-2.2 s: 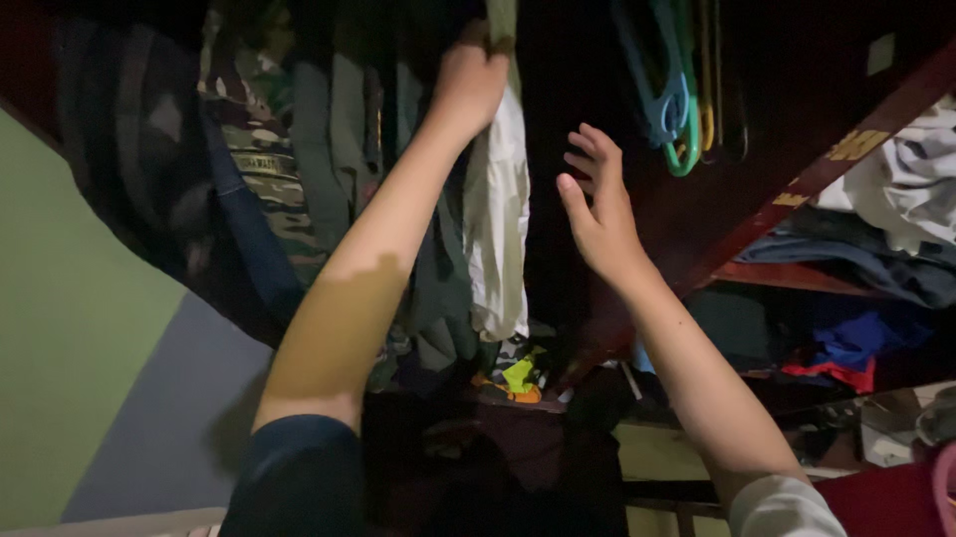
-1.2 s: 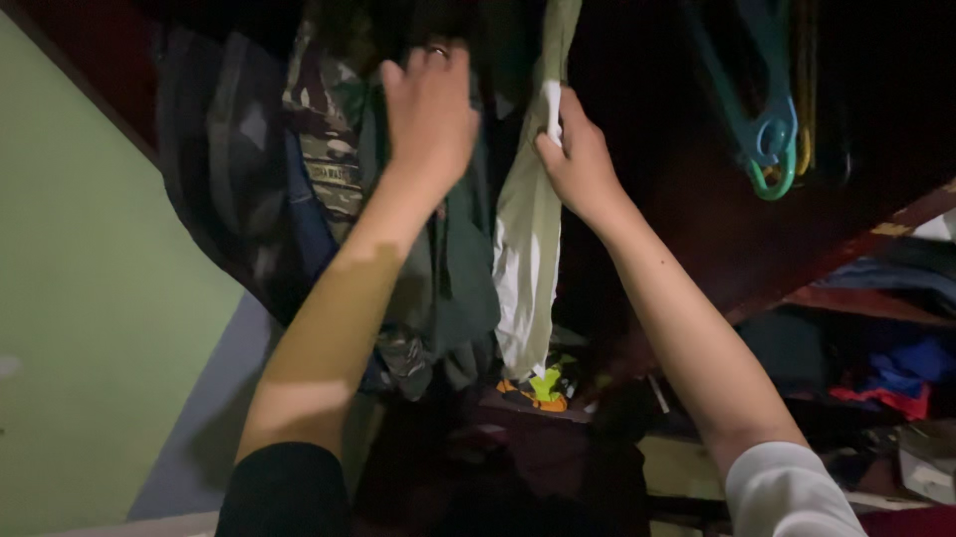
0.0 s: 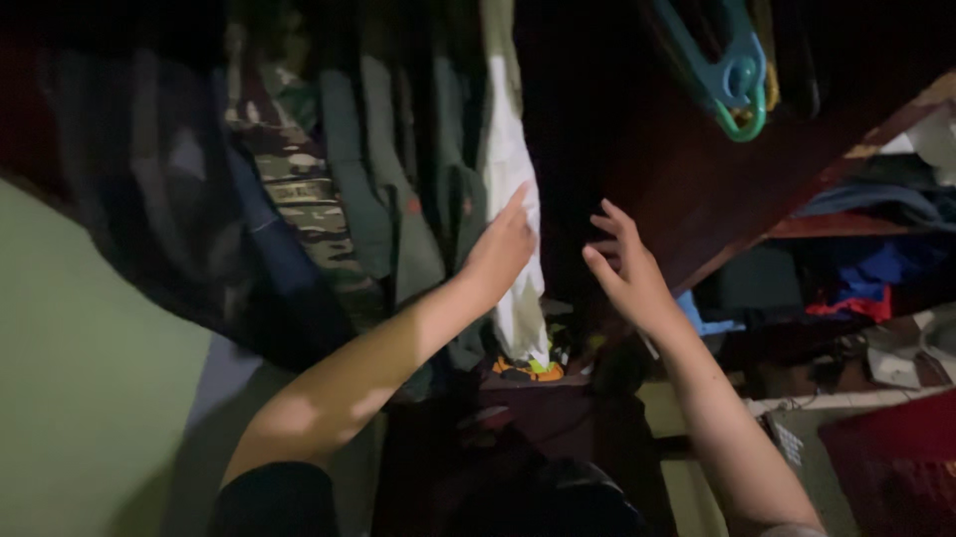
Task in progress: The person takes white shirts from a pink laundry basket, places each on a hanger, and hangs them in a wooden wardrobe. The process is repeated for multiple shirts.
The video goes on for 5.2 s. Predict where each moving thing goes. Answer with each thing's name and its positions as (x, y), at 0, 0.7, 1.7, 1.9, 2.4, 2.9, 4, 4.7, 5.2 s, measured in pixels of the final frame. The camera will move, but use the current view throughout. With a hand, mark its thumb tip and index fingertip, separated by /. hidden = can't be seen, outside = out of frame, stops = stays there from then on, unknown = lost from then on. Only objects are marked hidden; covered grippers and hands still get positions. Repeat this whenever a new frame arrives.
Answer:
white long-sleeved shirt: (512, 209) (459, 219) (429, 245) stops
left hand: (505, 253)/(508, 234) (500, 292)/(503, 279) outside outside outside outside outside outside outside
right hand: (586, 252)/(608, 199) (646, 358)/(662, 315) outside outside outside outside outside outside outside

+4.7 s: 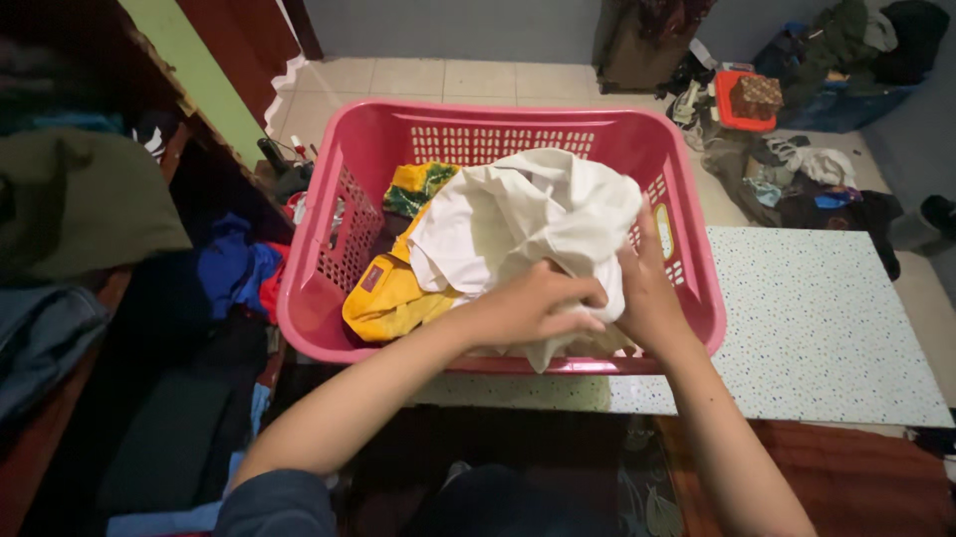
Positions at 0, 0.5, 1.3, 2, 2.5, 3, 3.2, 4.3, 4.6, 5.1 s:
white collared shirt with black label: (530, 231) (572, 267) (544, 316) (619, 472) outside (460, 490) (417, 527) outside outside outside
left hand: (593, 329)/(590, 309) (560, 307)/(594, 233) (562, 377)/(547, 322) (619, 528)/(607, 474) (574, 534)/(571, 486) outside/(424, 517) outside/(392, 534) outside outside outside
right hand: (587, 293)/(610, 228) (628, 317)/(647, 278) (681, 395)/(689, 355) (636, 447)/(603, 427) (588, 487)/(557, 470) (525, 503)/(508, 485) (521, 458)/(510, 439) outside/(498, 527) outside/(533, 515) outside/(522, 523)

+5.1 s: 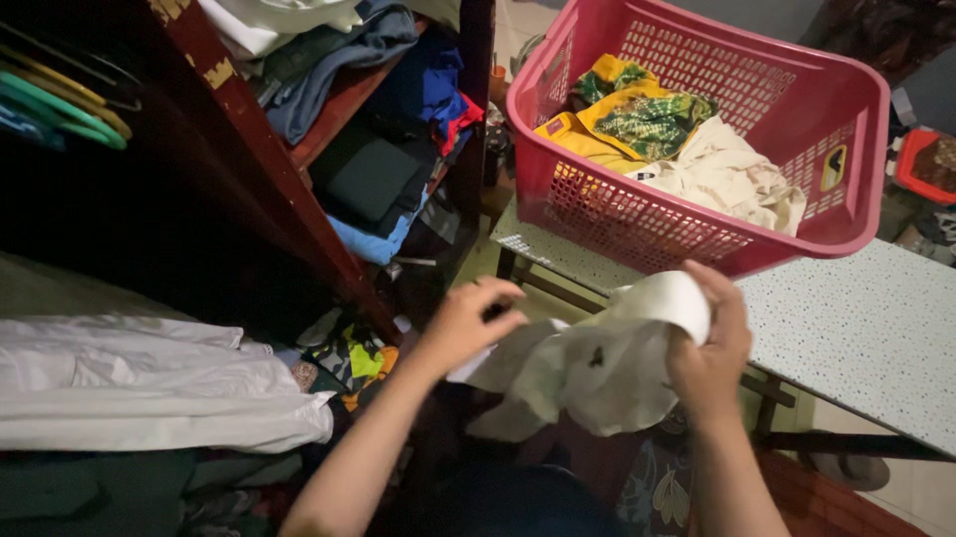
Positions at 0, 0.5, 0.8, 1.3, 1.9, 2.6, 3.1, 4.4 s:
white collared shirt with black label: (590, 358) (577, 345) (537, 328) (518, 344) (507, 370) (433, 370) (403, 377) (413, 380)
left hand: (522, 319)/(518, 295) (458, 291)/(480, 264) (449, 259)/(471, 211) (519, 296)/(520, 268) (422, 329)/(440, 301) (308, 277)/(279, 252) (99, 135)/(35, 101) outside
right hand: (674, 299)/(686, 268) (690, 295)/(698, 246) (667, 320)/(655, 310) (572, 347)/(566, 332) (565, 301)/(571, 281) (462, 294)/(461, 267) (425, 301)/(420, 272) (429, 309)/(423, 280)

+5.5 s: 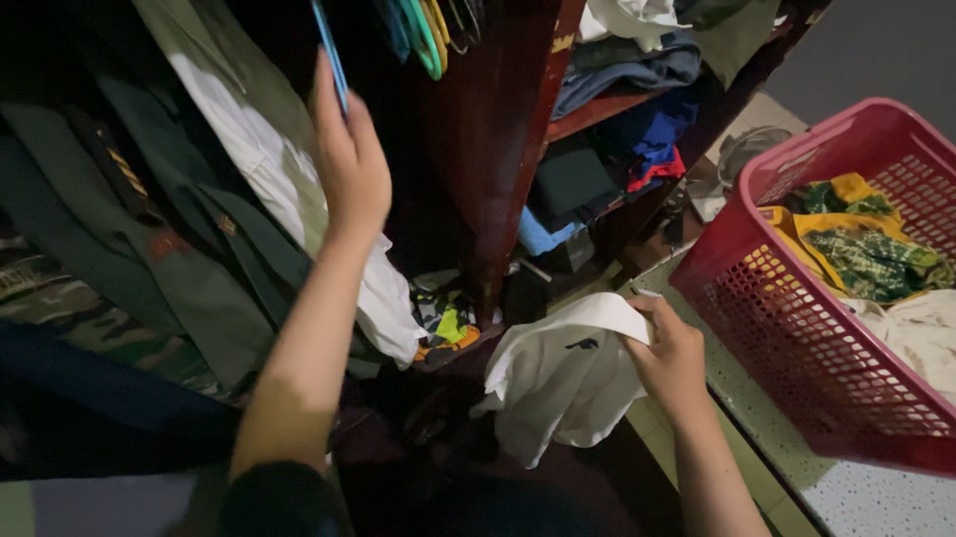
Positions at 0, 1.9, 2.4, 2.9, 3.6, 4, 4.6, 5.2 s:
white collared shirt with black label: (565, 373) (575, 338) (581, 343) (584, 349) (620, 381) (668, 412) (723, 473) (744, 522)
black plastic hanger: hidden hidden hidden hidden (506, 195) (632, 324) (777, 409) (752, 431)
blue plastic hanger: (329, 52) outside outside outside outside outside hidden hidden
right hand: (617, 329)/(628, 302) (626, 291)/(646, 265) (631, 296)/(648, 270) (644, 302)/(660, 277) (688, 346)/(708, 326) (748, 380)/(771, 369) (815, 470)/(839, 466) (844, 523)/(875, 521)

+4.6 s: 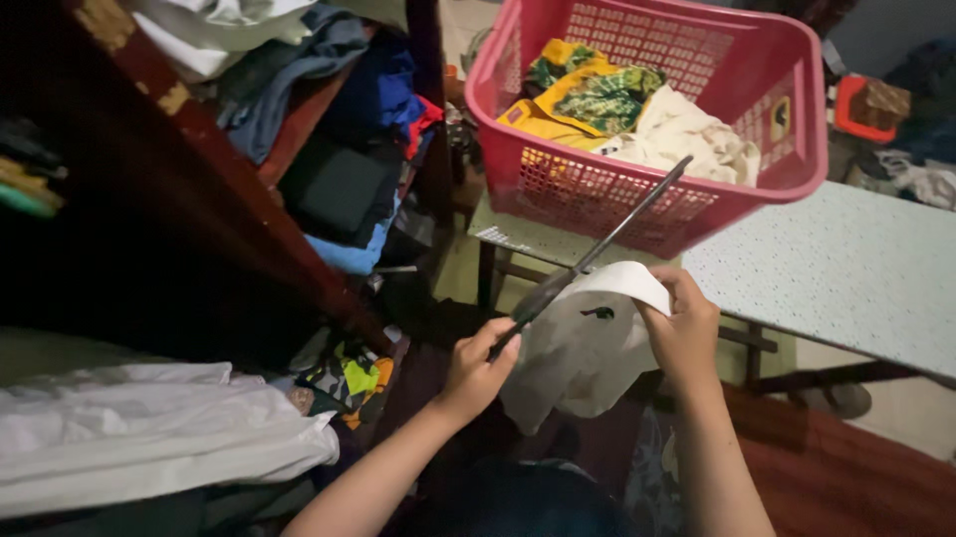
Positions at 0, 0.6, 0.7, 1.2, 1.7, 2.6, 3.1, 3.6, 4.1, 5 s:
white collared shirt with black label: (583, 343) (619, 366) (622, 363) (626, 358) (585, 356) (595, 334) (599, 339) (596, 315) (624, 323) (595, 371)
black plastic hanger: (583, 265) (575, 299) (569, 309) (623, 381) (605, 347) (535, 291) (567, 308) (566, 296) (602, 313) (604, 362)
left hand: (517, 339)/(519, 324) (542, 315)/(542, 306) (541, 314)/(535, 320) (590, 356)/(597, 326) (568, 322)/(569, 322) (545, 283)/(533, 271) (567, 291)/(552, 289) (553, 284)/(550, 286) (591, 319)/(582, 309) (553, 324)/(565, 288)
right hand: (636, 290)/(647, 274) (676, 312)/(692, 294) (684, 311)/(699, 293) (671, 311)/(679, 288) (661, 328)/(656, 300) (724, 301)/(722, 300) (690, 330)/(692, 334) (602, 363)/(609, 343) (668, 317)/(670, 277) (637, 362)/(671, 334)

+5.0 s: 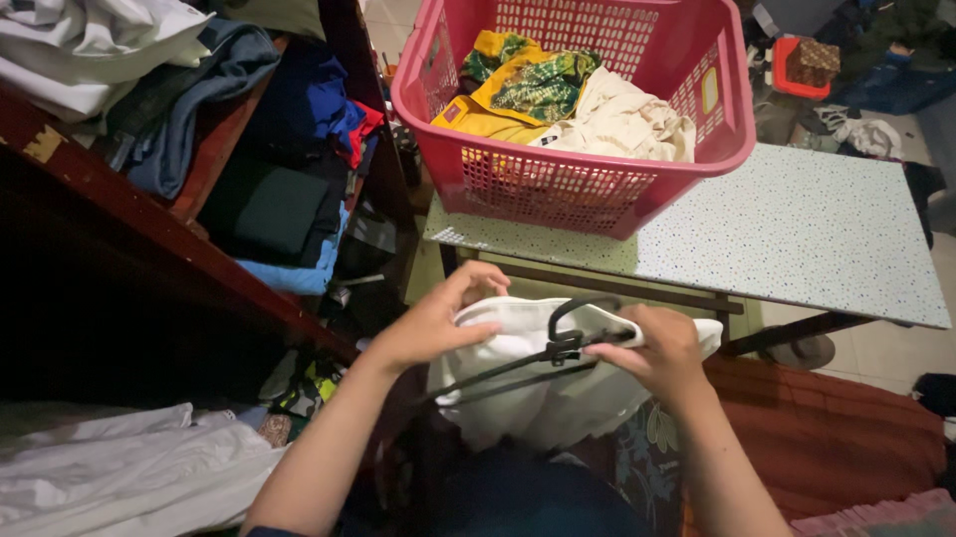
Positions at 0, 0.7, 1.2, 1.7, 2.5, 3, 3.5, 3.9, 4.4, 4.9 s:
white collared shirt with black label: (545, 370) (551, 360) (548, 347) (554, 336) (563, 342) (564, 347) (546, 338) (556, 326) (555, 320) (555, 297)
black plastic hanger: (556, 358) (588, 345) (583, 308) (607, 273) (585, 300) (578, 284) (553, 266) (569, 261) (573, 249) (554, 217)
left hand: (498, 328)/(507, 291) (473, 323)/(485, 315) (442, 265)/(436, 258) (524, 332)/(508, 329) (539, 322)/(513, 275) (538, 292)/(542, 264) (520, 276)/(513, 239) (505, 285)/(482, 274) (492, 251)/(464, 286) (486, 246)/(481, 278)
right hand: (587, 354)/(618, 323) (621, 338)/(640, 318) (616, 317)/(648, 313) (646, 280)/(657, 279) (623, 304)/(633, 297) (620, 293)/(631, 279) (634, 299)/(662, 306) (646, 289)/(677, 298) (659, 306)/(670, 304) (547, 365)/(575, 337)

